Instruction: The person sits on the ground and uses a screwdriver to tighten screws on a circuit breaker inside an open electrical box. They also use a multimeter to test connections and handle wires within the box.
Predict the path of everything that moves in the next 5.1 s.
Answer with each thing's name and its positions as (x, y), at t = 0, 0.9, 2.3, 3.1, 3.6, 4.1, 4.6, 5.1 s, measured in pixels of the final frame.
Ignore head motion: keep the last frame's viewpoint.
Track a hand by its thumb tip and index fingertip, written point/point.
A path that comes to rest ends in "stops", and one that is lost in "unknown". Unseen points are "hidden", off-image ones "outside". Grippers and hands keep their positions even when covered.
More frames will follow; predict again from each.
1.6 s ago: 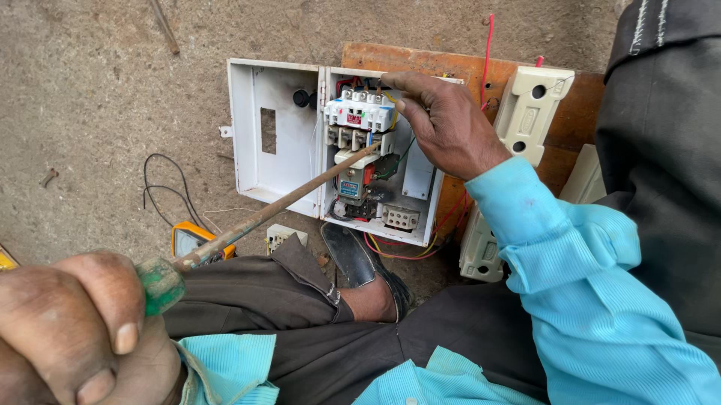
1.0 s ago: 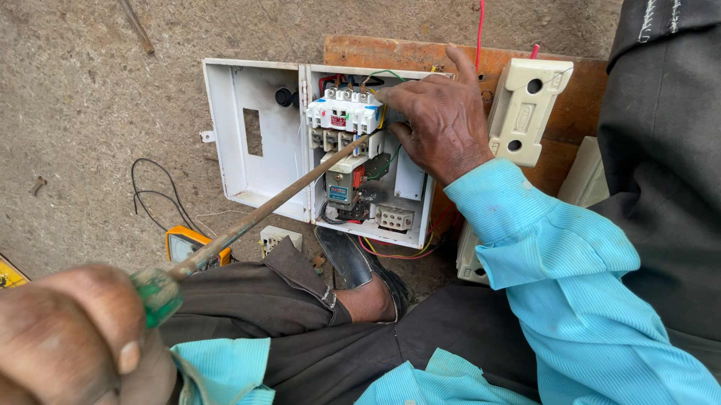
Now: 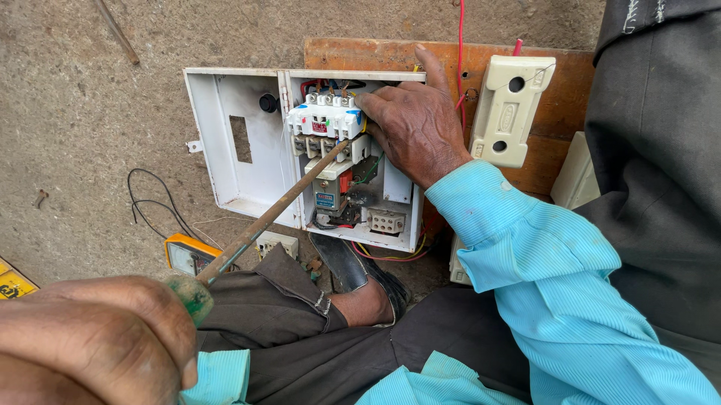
long green-handled screwdriver: (242, 244) (251, 231) (267, 238) (288, 263) (269, 238) (271, 238) outside (184, 230)
left hand: outside outside outside/(159, 401) (237, 381)/(251, 393) outside/(199, 390) outside/(198, 369) outside/(11, 316) (174, 290)/(188, 288)
right hand: (371, 124)/(361, 106) (377, 112)/(367, 98) (371, 166)/(371, 94) (372, 166)/(372, 97) (372, 166)/(369, 96) (374, 166)/(370, 96) (397, 141)/(404, 84) (439, 126)/(450, 70)

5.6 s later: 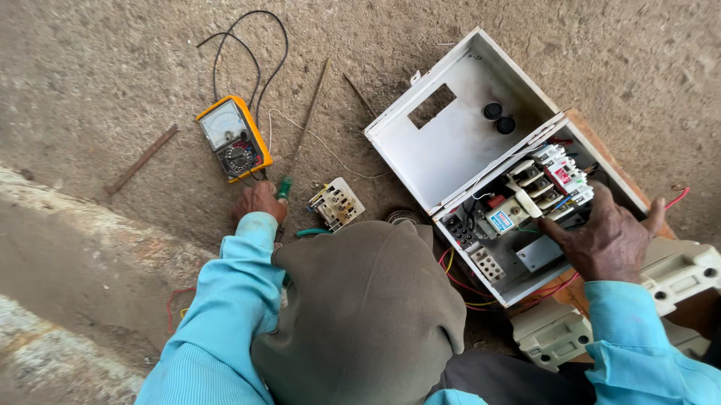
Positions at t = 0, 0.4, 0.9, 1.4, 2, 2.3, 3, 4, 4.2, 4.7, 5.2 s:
long green-handled screwdriver: (300, 141) (319, 77) (319, 77) (319, 77) (319, 77) (319, 77) (319, 77) (319, 77) (319, 77) hidden hidden
rusty screwdriver with black handle: (363, 99) (365, 101) (325, 111) outside (601, 204) (634, 218) (676, 227) (635, 214) (662, 220) (651, 220) (642, 218)
left hand: (284, 198)/(272, 187) (371, 122)/(360, 132) (314, 82)/(312, 99) (458, 182)/(499, 149) (446, 196)/(466, 158) (476, 196)/(492, 166) (507, 209)/(498, 188) (499, 199)/(473, 182) (512, 204)/(494, 183) (493, 194)/(481, 180) (490, 188)/(488, 171)
right hand: (541, 224)/(595, 194) (551, 229)/(600, 193) (541, 229)/(590, 189) (495, 212)/(541, 176) (471, 210)/(520, 164) (470, 208)/(527, 158) (469, 209)/(523, 161) (475, 204)/(523, 160) (473, 204)/(521, 160) (472, 204)/(521, 160) (476, 193)/(519, 155)

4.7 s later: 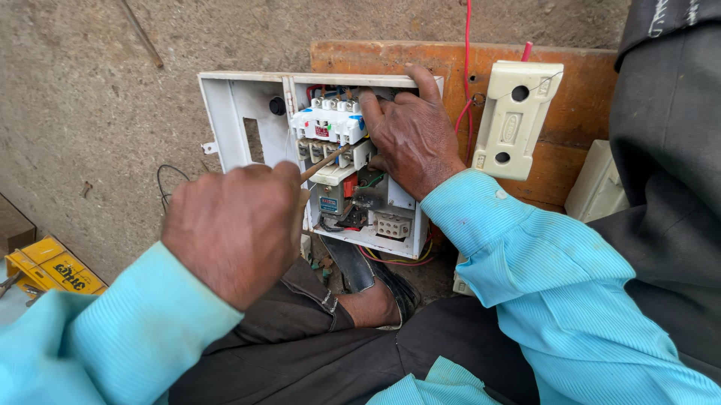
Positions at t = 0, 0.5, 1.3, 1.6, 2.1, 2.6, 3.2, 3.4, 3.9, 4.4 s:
rusty screwdriver with black handle: (304, 177) (306, 167) (320, 155) (317, 158) (319, 156) (324, 154) (298, 168) (312, 157) (313, 155) (310, 160)
left hand: (286, 203)/(269, 202) (296, 190)/(305, 164) (301, 194)/(286, 184) (274, 197)/(271, 184) (285, 200)/(277, 173) (295, 194)/(287, 188) (308, 183)/(298, 160) (290, 180)/(288, 166) (286, 185)/(294, 179) (299, 181)/(306, 164)

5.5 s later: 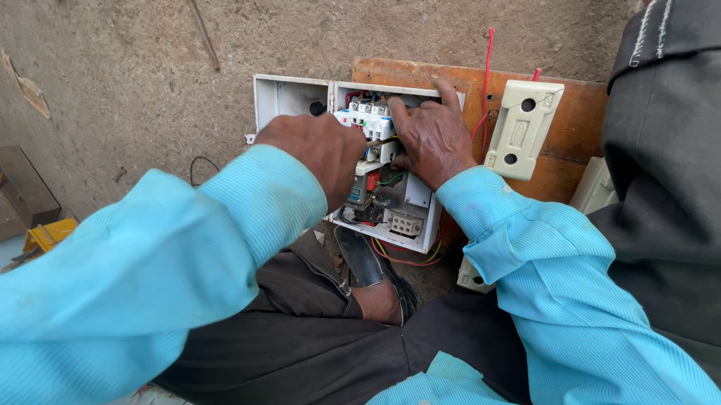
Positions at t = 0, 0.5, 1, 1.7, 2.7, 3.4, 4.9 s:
rusty screwdriver with black handle: (370, 145) (280, 179) (293, 179) (322, 160) (319, 153) (327, 155) (325, 158)
left hand: (341, 162)/(336, 162) (268, 202)/(256, 189) (276, 209)/(275, 181) (296, 185)/(291, 173) (306, 168)/(287, 170) (305, 173)/(298, 173) (302, 183)/(295, 175)
right hand: (395, 161)/(389, 92) (405, 167)/(405, 106) (418, 176)/(421, 113) (414, 173)/(412, 110) (410, 173)/(407, 107) stops

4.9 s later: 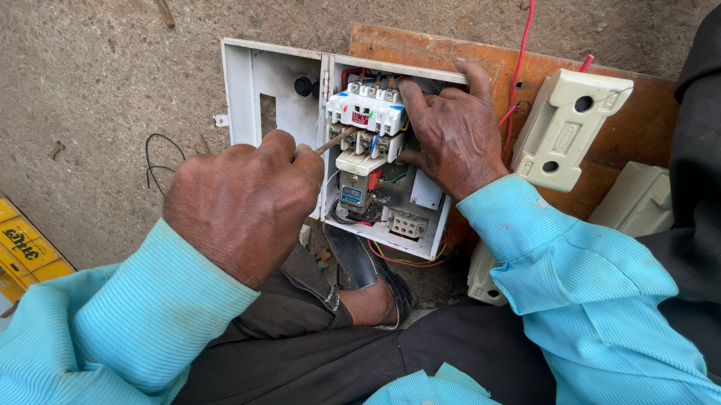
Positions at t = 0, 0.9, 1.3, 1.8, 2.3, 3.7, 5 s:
rusty screwdriver with black handle: (318, 152) (311, 149) (302, 152) (308, 149) (302, 154) (202, 152) (103, 112)
left hand: (290, 182)/(281, 173) (279, 172)/(281, 163) (295, 176)/(278, 165) (287, 167)/(281, 161) (299, 174)/(272, 165) (191, 178)/(175, 173) (135, 163)/(114, 145)
right hand: (404, 160)/(406, 84) (404, 158)/(406, 84) (405, 158)/(407, 84) (406, 158)/(407, 83) (404, 156)/(405, 82) (446, 198)/(445, 140) (450, 300)/(452, 263)

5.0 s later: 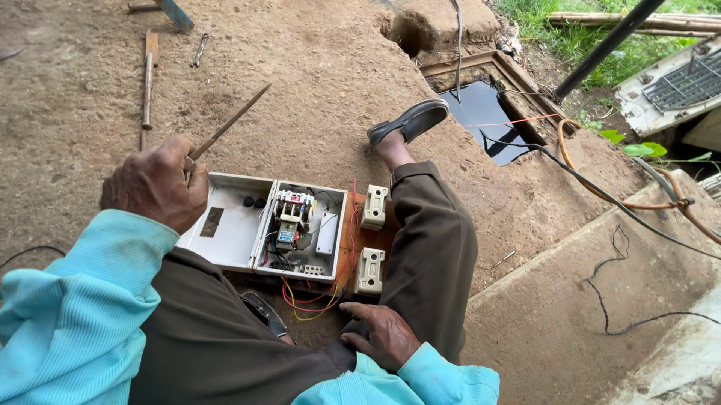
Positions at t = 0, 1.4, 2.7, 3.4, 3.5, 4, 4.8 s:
rusty screwdriver with black handle: (214, 138) (377, 260) (346, 242) (259, 210) (259, 210) (265, 207) (272, 206)
left hand: (202, 165)/(190, 158) (389, 308)/(362, 257) (343, 263)/(339, 254) (247, 220)/(243, 207) (248, 219)/(245, 208) (255, 214)/(251, 204) (269, 212)/(259, 206)
right hand: (347, 340)/(344, 306) (393, 217)/(398, 202) (397, 209)/(405, 192) (313, 249)/(320, 211) (308, 253)/(314, 212) (298, 261)/(308, 210) (287, 261)/(303, 215)

